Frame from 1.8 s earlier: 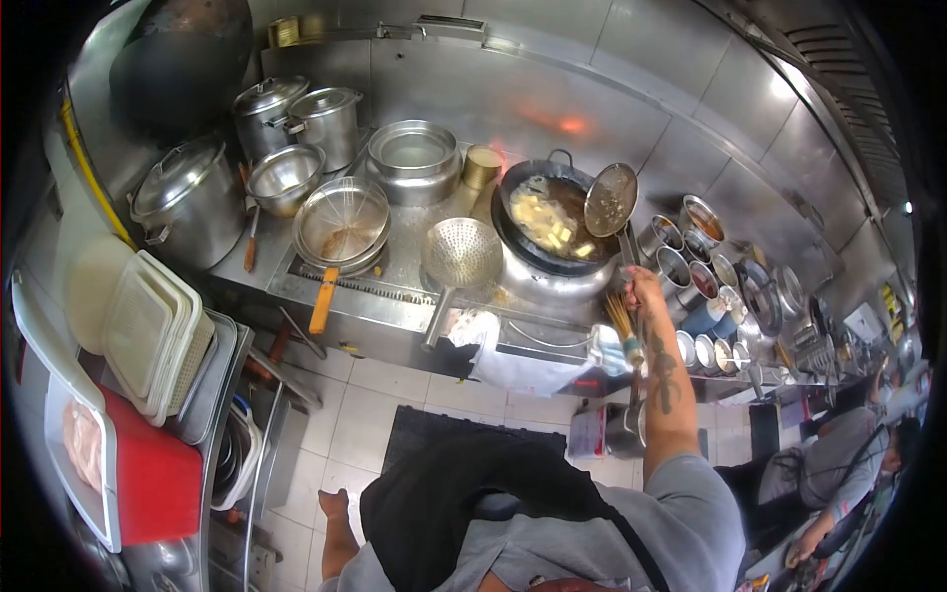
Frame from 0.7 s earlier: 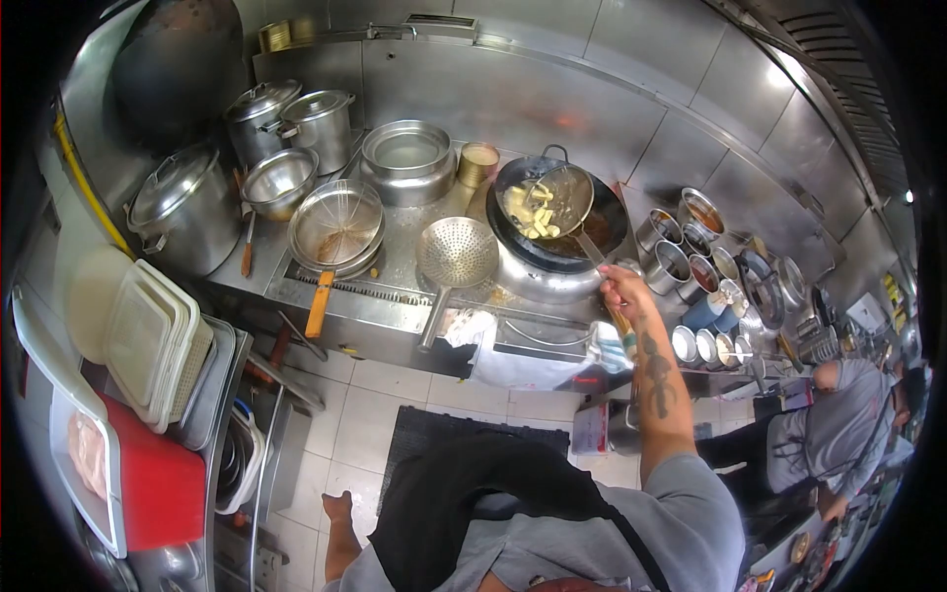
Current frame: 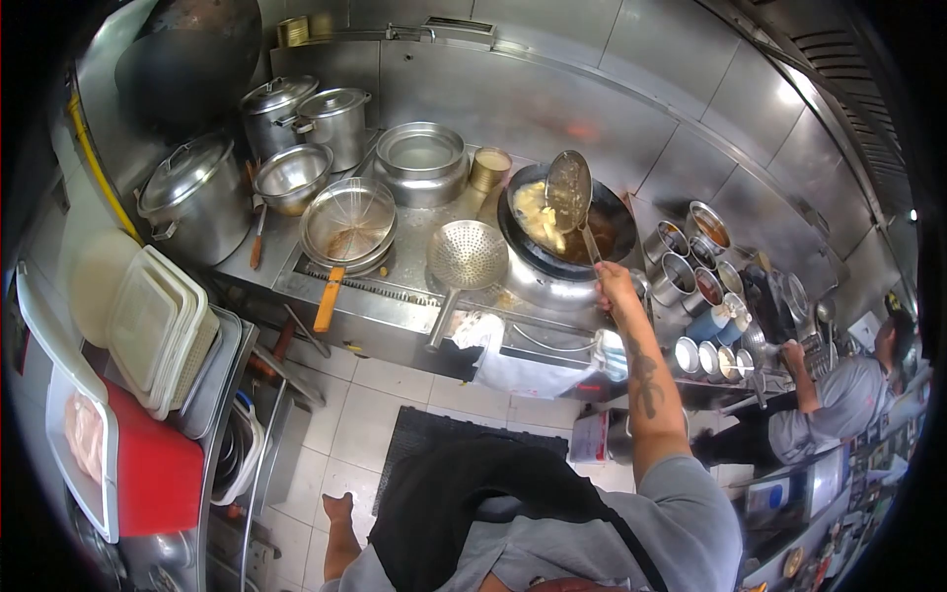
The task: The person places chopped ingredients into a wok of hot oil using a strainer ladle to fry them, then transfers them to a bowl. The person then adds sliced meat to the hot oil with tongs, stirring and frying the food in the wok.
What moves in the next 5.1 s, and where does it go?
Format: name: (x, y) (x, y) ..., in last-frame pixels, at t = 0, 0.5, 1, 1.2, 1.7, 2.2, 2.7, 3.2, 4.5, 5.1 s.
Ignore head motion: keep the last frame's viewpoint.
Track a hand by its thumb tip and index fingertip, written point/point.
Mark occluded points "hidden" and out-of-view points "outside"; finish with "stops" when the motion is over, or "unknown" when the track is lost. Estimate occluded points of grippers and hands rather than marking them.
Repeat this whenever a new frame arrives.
metal mesh skimmer: (570, 198) (603, 206) (639, 211) (634, 214) (602, 214) (582, 207) (572, 201) (583, 202) (576, 229) (590, 211)
left hand: (345, 493)/(332, 492) (340, 490)/(324, 488) (343, 496)/(331, 495) (348, 500)/(336, 500) (379, 524)/(363, 525) (364, 509)/(344, 510) (357, 494)/(344, 497) (352, 478)/(342, 478) (356, 476)/(343, 479) (347, 471)/(343, 476)
right hand: (601, 266)/(594, 268) (624, 271)/(618, 269) (643, 267)/(638, 266) (640, 266)/(635, 265) (620, 256)/(614, 255) (610, 251)/(604, 252) (602, 266)/(595, 268) (617, 276)/(609, 274) (621, 284)/(615, 283) (613, 272)/(607, 271)

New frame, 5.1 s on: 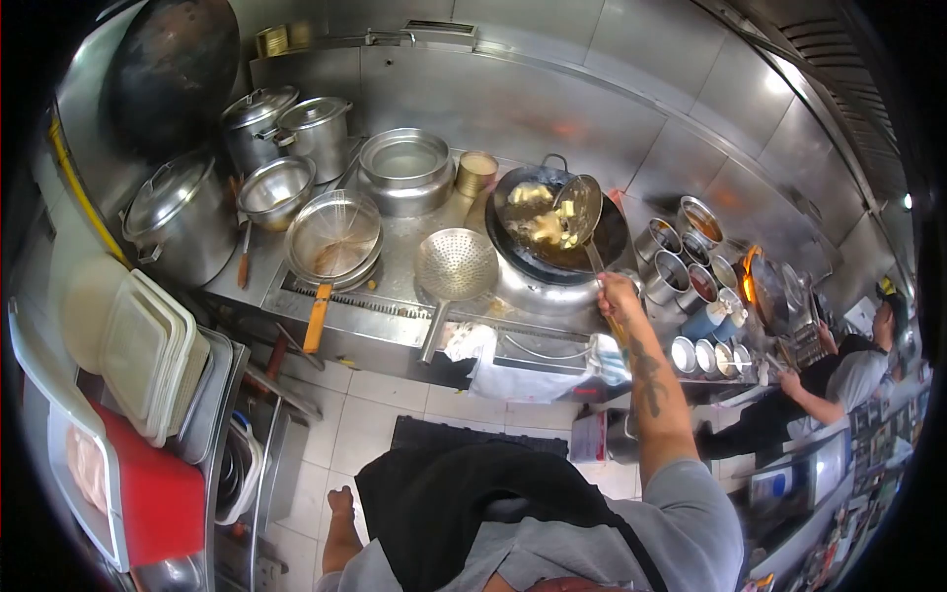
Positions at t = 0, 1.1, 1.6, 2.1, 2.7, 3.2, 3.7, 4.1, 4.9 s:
metal mesh skimmer: (580, 216) (622, 208) (585, 219) (566, 213) (567, 196) (622, 222) (581, 244) (570, 237) (571, 205)
left hand: (347, 487)/(344, 492) (348, 491)/(343, 495) (339, 510)/(341, 518) (346, 514)/(344, 520) (347, 495)/(343, 501) (348, 483)/(345, 490) (350, 486)/(346, 491) (350, 498)/(345, 505) (352, 501)/(346, 508)
right hand: (606, 278)/(599, 277) (634, 264)/(630, 262) (602, 262)/(598, 261) (599, 262)/(593, 261) (601, 268)/(595, 269) (644, 289)/(637, 288) (619, 291)/(615, 291) (617, 291)/(610, 289) (597, 264)/(592, 264)

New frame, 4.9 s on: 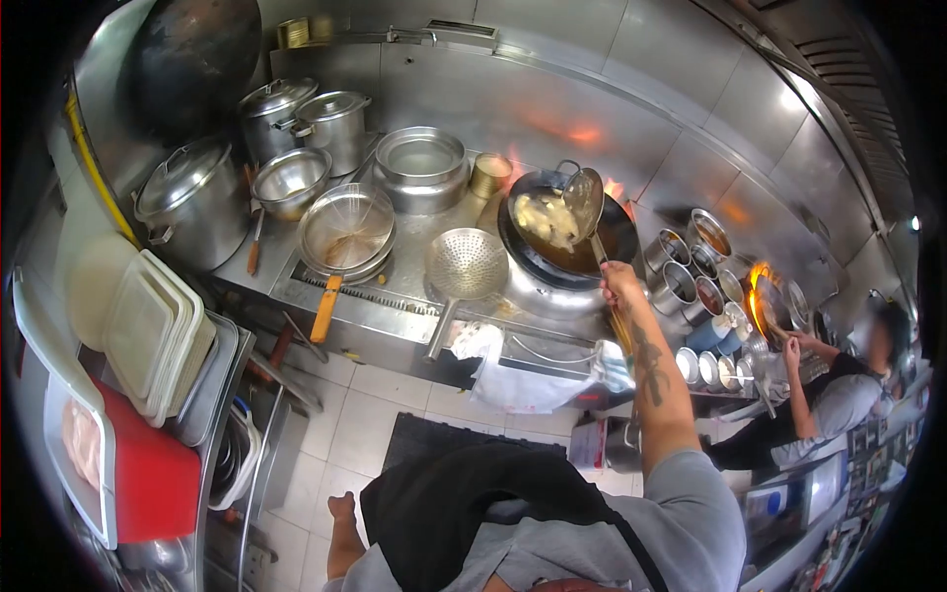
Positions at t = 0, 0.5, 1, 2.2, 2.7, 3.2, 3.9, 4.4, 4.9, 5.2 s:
metal mesh skimmer: (584, 210) (593, 199) (637, 219) (567, 194) (635, 227) (589, 249) (582, 234) (597, 226) (594, 212) (601, 207)
right hand: (608, 270)/(602, 269) (621, 265)/(616, 263) (644, 272)/(639, 274) (608, 261)/(603, 263) (659, 284)/(654, 287) (633, 298)/(627, 298) (627, 299)/(620, 298) (620, 288)/(615, 290) stops

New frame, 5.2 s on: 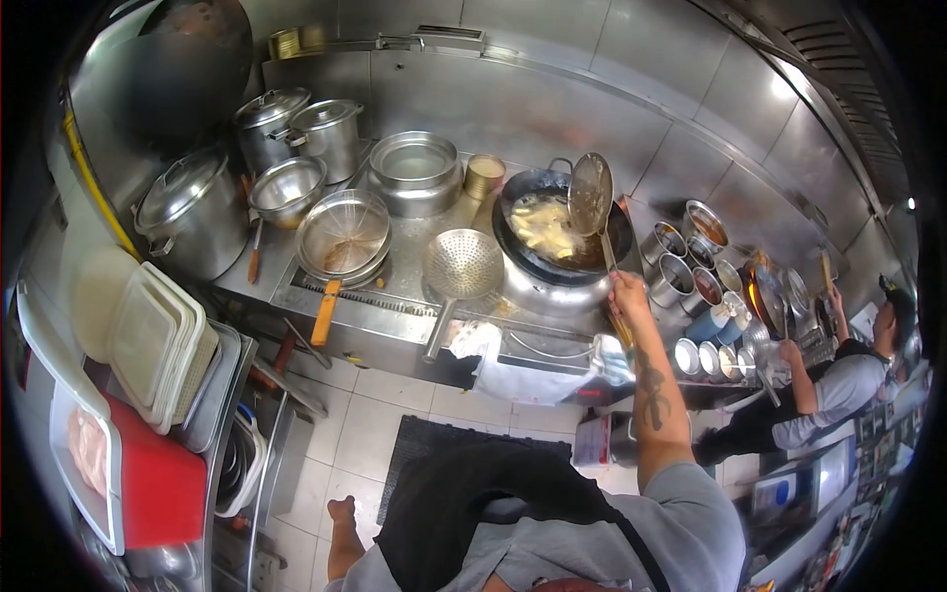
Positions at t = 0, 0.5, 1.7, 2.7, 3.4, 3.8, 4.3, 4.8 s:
metal mesh skimmer: (590, 201) (549, 209) (557, 214) (546, 193) (442, 183) (446, 173) (559, 169) (623, 200)
left hand: (352, 498)/(345, 503) (353, 498)/(346, 503) (348, 497)/(345, 504) (337, 507)/(336, 514) (318, 525)/(318, 532) (315, 515)/(316, 522) (336, 455)/(333, 460) (460, 405)/(446, 395)
right hand: (617, 280)/(610, 276) (598, 293)/(589, 290) (599, 288)/(592, 287) (581, 263)/(573, 260) (466, 242)/(465, 237) (468, 236)/(466, 238) (579, 253)/(577, 247) (643, 269)/(639, 265)

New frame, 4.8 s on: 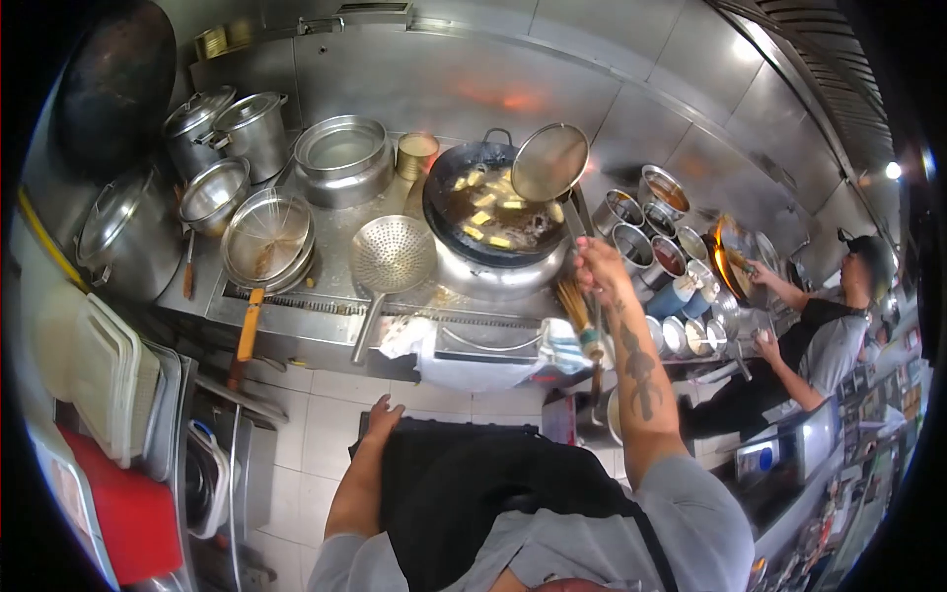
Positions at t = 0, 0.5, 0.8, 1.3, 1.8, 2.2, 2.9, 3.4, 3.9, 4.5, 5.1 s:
metal mesh skimmer: (552, 169) (559, 176) (532, 183) (545, 175) (530, 174) (510, 193) stops
white towel: (469, 371) (472, 379) (470, 388) (465, 384) (462, 384) (464, 384) (425, 351) (425, 351) (425, 351) (425, 351) (435, 360)
left hand: (402, 407)/(388, 396) (455, 394)/(452, 399) (437, 408)/(436, 416) (430, 419)/(428, 421) (430, 419)/(429, 424) (436, 430)/(428, 428) (468, 367)/(458, 331) (474, 367)/(474, 326) (476, 374)/(476, 334) (466, 367)/(470, 344) (441, 382)/(428, 370)
right hand: (584, 249)/(580, 243) (603, 259)/(597, 252) (581, 262)/(574, 256) (589, 265)/(585, 254) (571, 246)/(572, 242) (564, 269)/(568, 256) (481, 370)/(454, 366) (486, 367)/(461, 368) (485, 371)/(472, 374) (482, 359)/(463, 368) (512, 395)/(507, 399)

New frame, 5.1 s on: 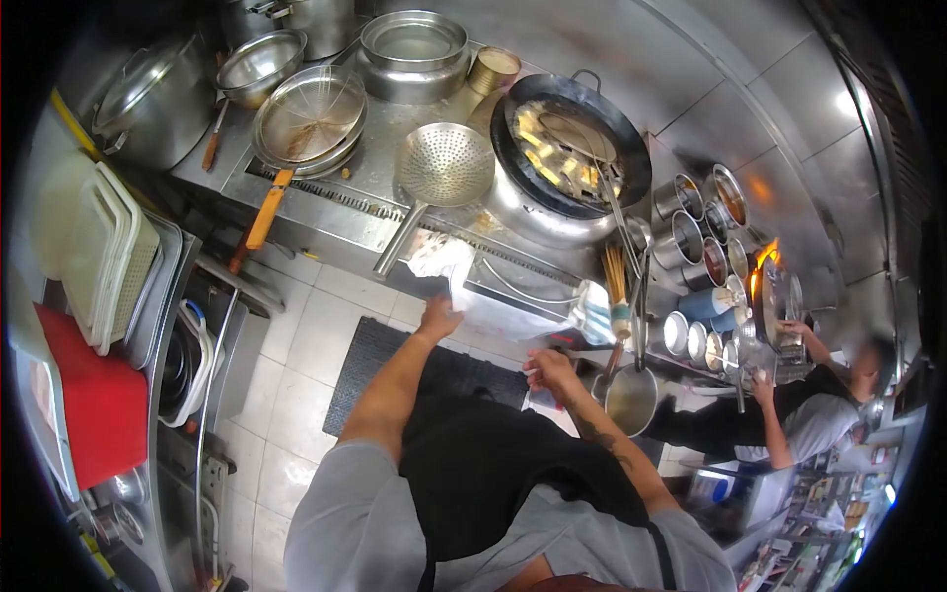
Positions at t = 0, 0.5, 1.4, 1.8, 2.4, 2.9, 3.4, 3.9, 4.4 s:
white towel: (462, 289) (492, 319) (502, 326) (500, 328) (507, 335) (508, 335) (508, 340) (499, 331) (499, 330)
left hand: (461, 314)/(450, 297) (502, 331)/(507, 337) (513, 326)/(524, 333) (507, 326)/(515, 334) (514, 315)/(515, 339) (504, 307)/(522, 314) (496, 322)/(506, 330) (484, 345)/(486, 349) (483, 344)/(484, 354)
right hand: (537, 353)/(529, 355) (486, 344)/(489, 332) (512, 342)/(510, 339) (501, 360)/(501, 349) (517, 331)/(514, 341) (525, 331)/(520, 310) (568, 418)/(556, 411) (617, 430)/(609, 419) (636, 392)/(631, 379)

